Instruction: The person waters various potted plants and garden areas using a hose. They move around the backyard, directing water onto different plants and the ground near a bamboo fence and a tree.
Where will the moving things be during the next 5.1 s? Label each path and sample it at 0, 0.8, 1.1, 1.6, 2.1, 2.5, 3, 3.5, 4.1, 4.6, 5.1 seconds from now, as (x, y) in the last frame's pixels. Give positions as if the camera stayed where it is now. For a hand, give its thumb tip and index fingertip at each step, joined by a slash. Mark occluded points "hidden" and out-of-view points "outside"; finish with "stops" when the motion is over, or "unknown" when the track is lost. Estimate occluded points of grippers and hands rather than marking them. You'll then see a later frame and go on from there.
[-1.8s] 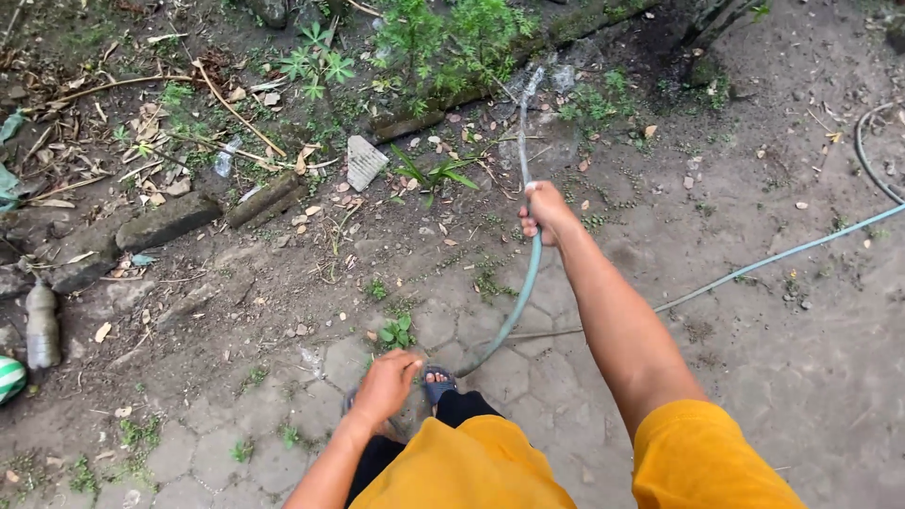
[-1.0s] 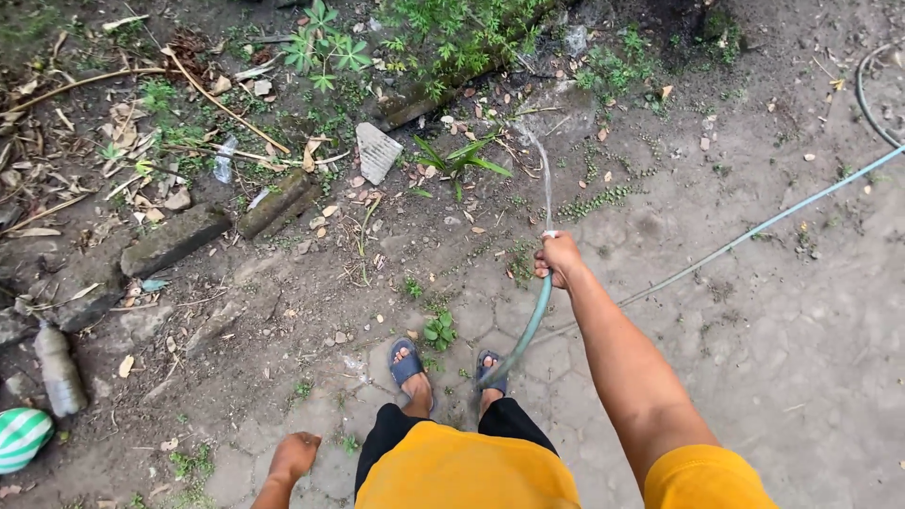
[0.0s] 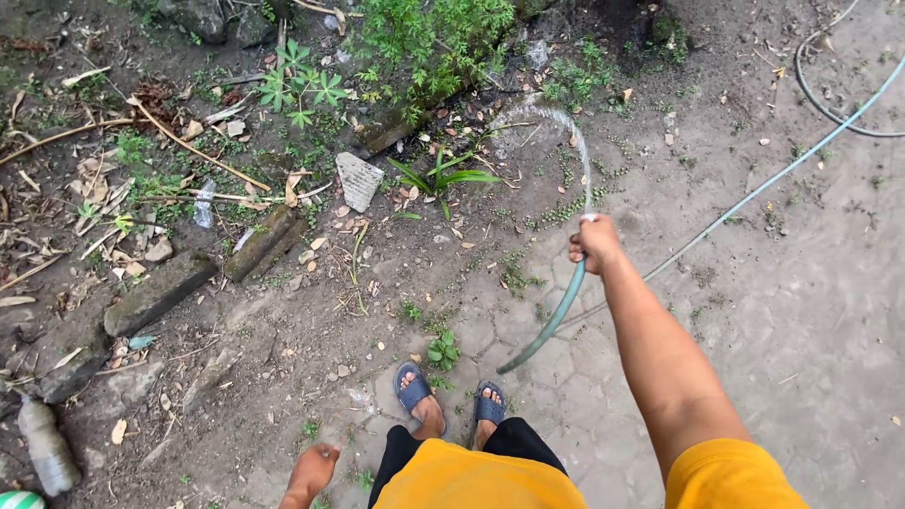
light blue-green garden hose: (568, 297) (584, 288) (593, 286) (586, 288) (563, 290) (535, 282) (531, 271) (522, 286) (499, 230) (483, 196) (518, 210)
left hand: (341, 443)/(334, 447) (370, 404)/(362, 402) (374, 419)/(362, 423) (395, 374)/(388, 377) (446, 265)/(444, 267) (518, 211)/(517, 210) (522, 196)/(516, 189) (513, 218)/(499, 208) (491, 253)/(499, 287) (471, 206)/(492, 243) (513, 241)/(516, 267)
right hand: (582, 223)/(581, 221) (617, 222)/(614, 221) (620, 222)/(617, 218) (622, 215)/(618, 213) (566, 211)/(564, 204) (509, 202)/(506, 192) (530, 195)/(522, 180) (515, 198)/(510, 187) (504, 160)/(500, 148) (478, 68)/(470, 102) (500, 114)/(505, 141)

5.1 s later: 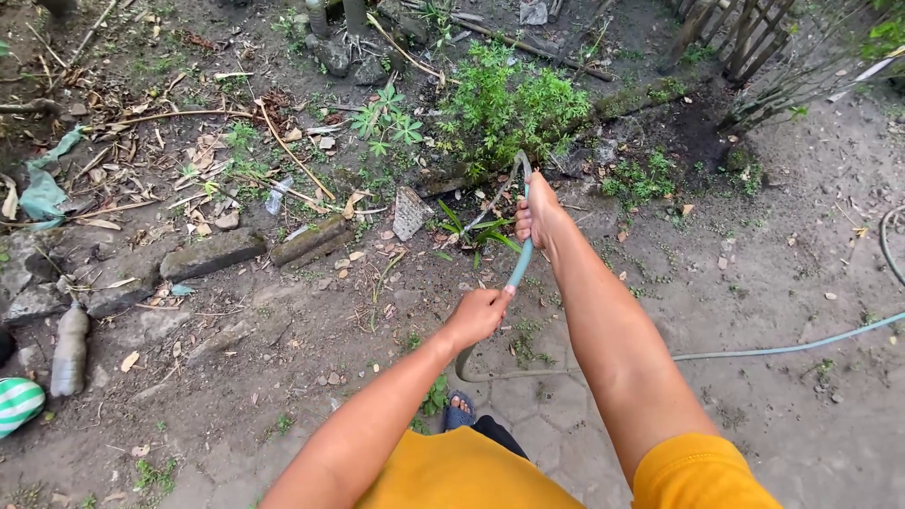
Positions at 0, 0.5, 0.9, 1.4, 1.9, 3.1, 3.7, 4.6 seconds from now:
light blue-green garden hose: (520, 266) (518, 283) (510, 289) (489, 290) (489, 293) (491, 298) (541, 301) (531, 300)
left hand: (508, 292)/(504, 317) (509, 312)/(506, 338) (503, 318)/(503, 345) (487, 317)/(488, 347) (487, 320)/(489, 350) (483, 328)/(489, 354) (525, 328)/(519, 354) (523, 329)/(519, 356)
right hand: (527, 179)/(525, 202) (511, 201)/(511, 222) (488, 211)/(491, 234) (451, 216)/(459, 239) (449, 220)/(457, 246) (465, 222)/(466, 252) (561, 216)/(545, 243) (531, 212)/(522, 241)

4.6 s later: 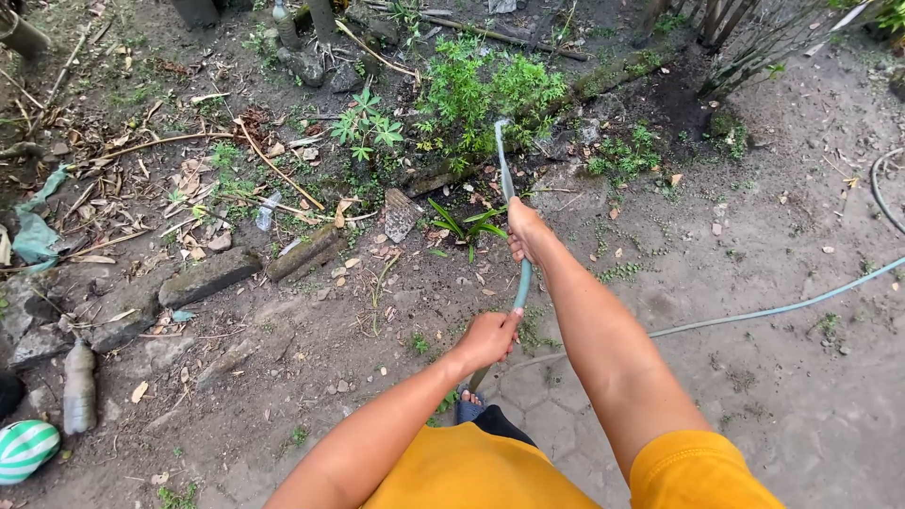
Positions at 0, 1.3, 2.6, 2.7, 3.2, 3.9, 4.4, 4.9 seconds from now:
light blue-green garden hose: (523, 286) (555, 287) (553, 290) (553, 287) (552, 285) (532, 304) (529, 300) (516, 300)
left hand: (518, 315)/(517, 343) (543, 315)/(534, 341) (542, 316)/(534, 344) (542, 315)/(534, 343) (542, 315)/(534, 342) (530, 332)/(527, 363) (526, 330)/(524, 361) (516, 329)/(517, 359)
right hand: (513, 198)/(509, 229) (568, 197)/(557, 225) (560, 201)/(555, 226) (562, 198)/(554, 225) (559, 195)/(552, 222) (508, 216)/(509, 247) (511, 216)/(508, 246) (485, 222)/(489, 251)

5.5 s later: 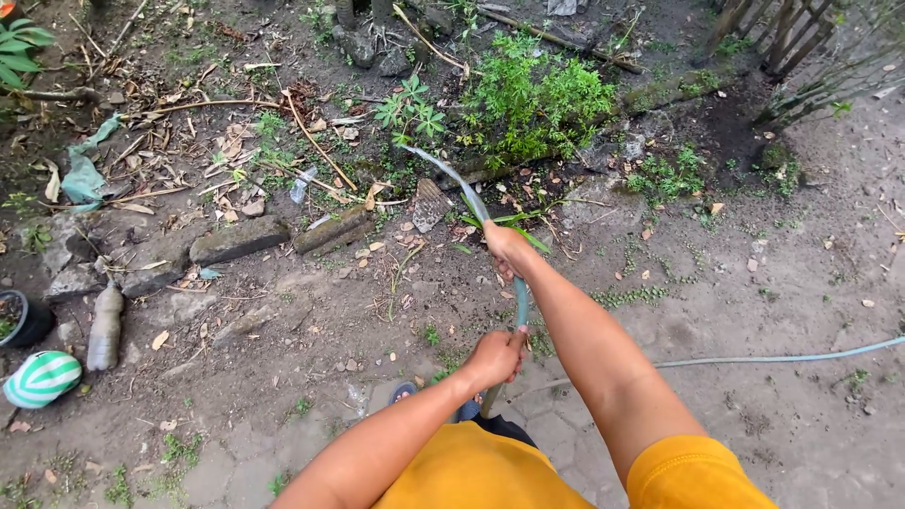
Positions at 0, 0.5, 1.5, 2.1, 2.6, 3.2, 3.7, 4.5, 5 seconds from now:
light blue-green garden hose: (522, 303) (528, 282) (527, 285) (528, 285) (529, 285) (529, 287) (528, 286) (513, 280) (502, 272)
left hand: (521, 329)/(524, 361) (525, 308)/(523, 338) (525, 312)/(524, 342) (527, 313)/(527, 342) (528, 313)/(527, 342) (526, 315)/(526, 344) (526, 314)/(526, 344) (515, 307)/(519, 336) (506, 300)/(512, 328)
right hand: (489, 225)/(492, 254) (519, 189)/(514, 216) (514, 198)/(509, 226) (515, 196)/(509, 225) (518, 194)/(511, 226) (517, 198)/(511, 226) (515, 199)/(508, 228) (486, 193)/(485, 224) (472, 184)/(473, 213)

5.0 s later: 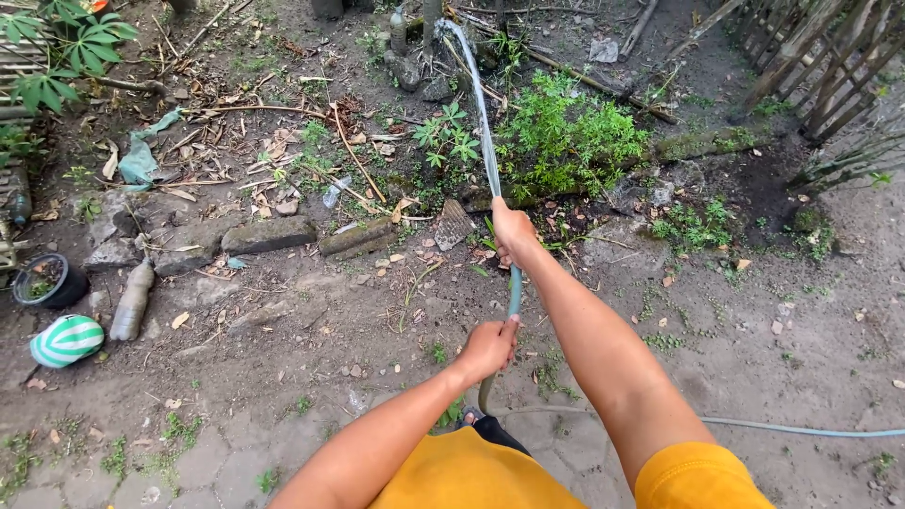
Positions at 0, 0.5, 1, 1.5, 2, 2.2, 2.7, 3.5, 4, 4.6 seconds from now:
light blue-green garden hose: (515, 291) (513, 279) (511, 264) (514, 251) (514, 276) (511, 287) (508, 266) (527, 127) (544, 78) (553, 69)
left hand: (515, 319)/(518, 349) (513, 306)/(516, 336) (512, 291)/(516, 319) (514, 280)/(519, 310) (513, 302)/(519, 332) (511, 312)/(515, 342) (508, 294)/(515, 322) (525, 163)/(533, 199) (543, 114)/(552, 160) (554, 106)/(559, 152)
right hand: (496, 204)/(493, 232) (495, 187)/(489, 218) (495, 164)/(490, 197) (495, 147)/(491, 183) (493, 190)/(489, 220) (490, 202)/(487, 230) (489, 170)/(484, 202) outside/(499, 13) outside outside

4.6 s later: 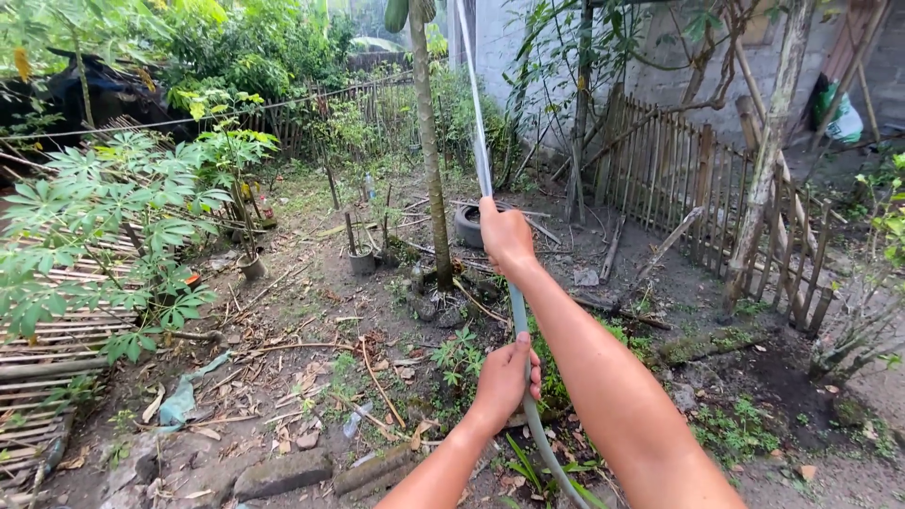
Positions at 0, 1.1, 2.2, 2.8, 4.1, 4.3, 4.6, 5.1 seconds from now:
light blue-green garden hose: (519, 311) (519, 285) (518, 276) (516, 369) outside outside outside outside
left hand: (526, 334)/(538, 366) (526, 305)/(539, 340) (527, 297)/(538, 330) (526, 390)/(537, 426) outside outside outside outside
right hand: (487, 201)/(481, 235) (484, 172)/(482, 205) (482, 165)/(477, 198) (478, 273)/(480, 306) (440, 490)/outside (420, 490)/outside (406, 489)/outside (381, 481)/(390, 508)

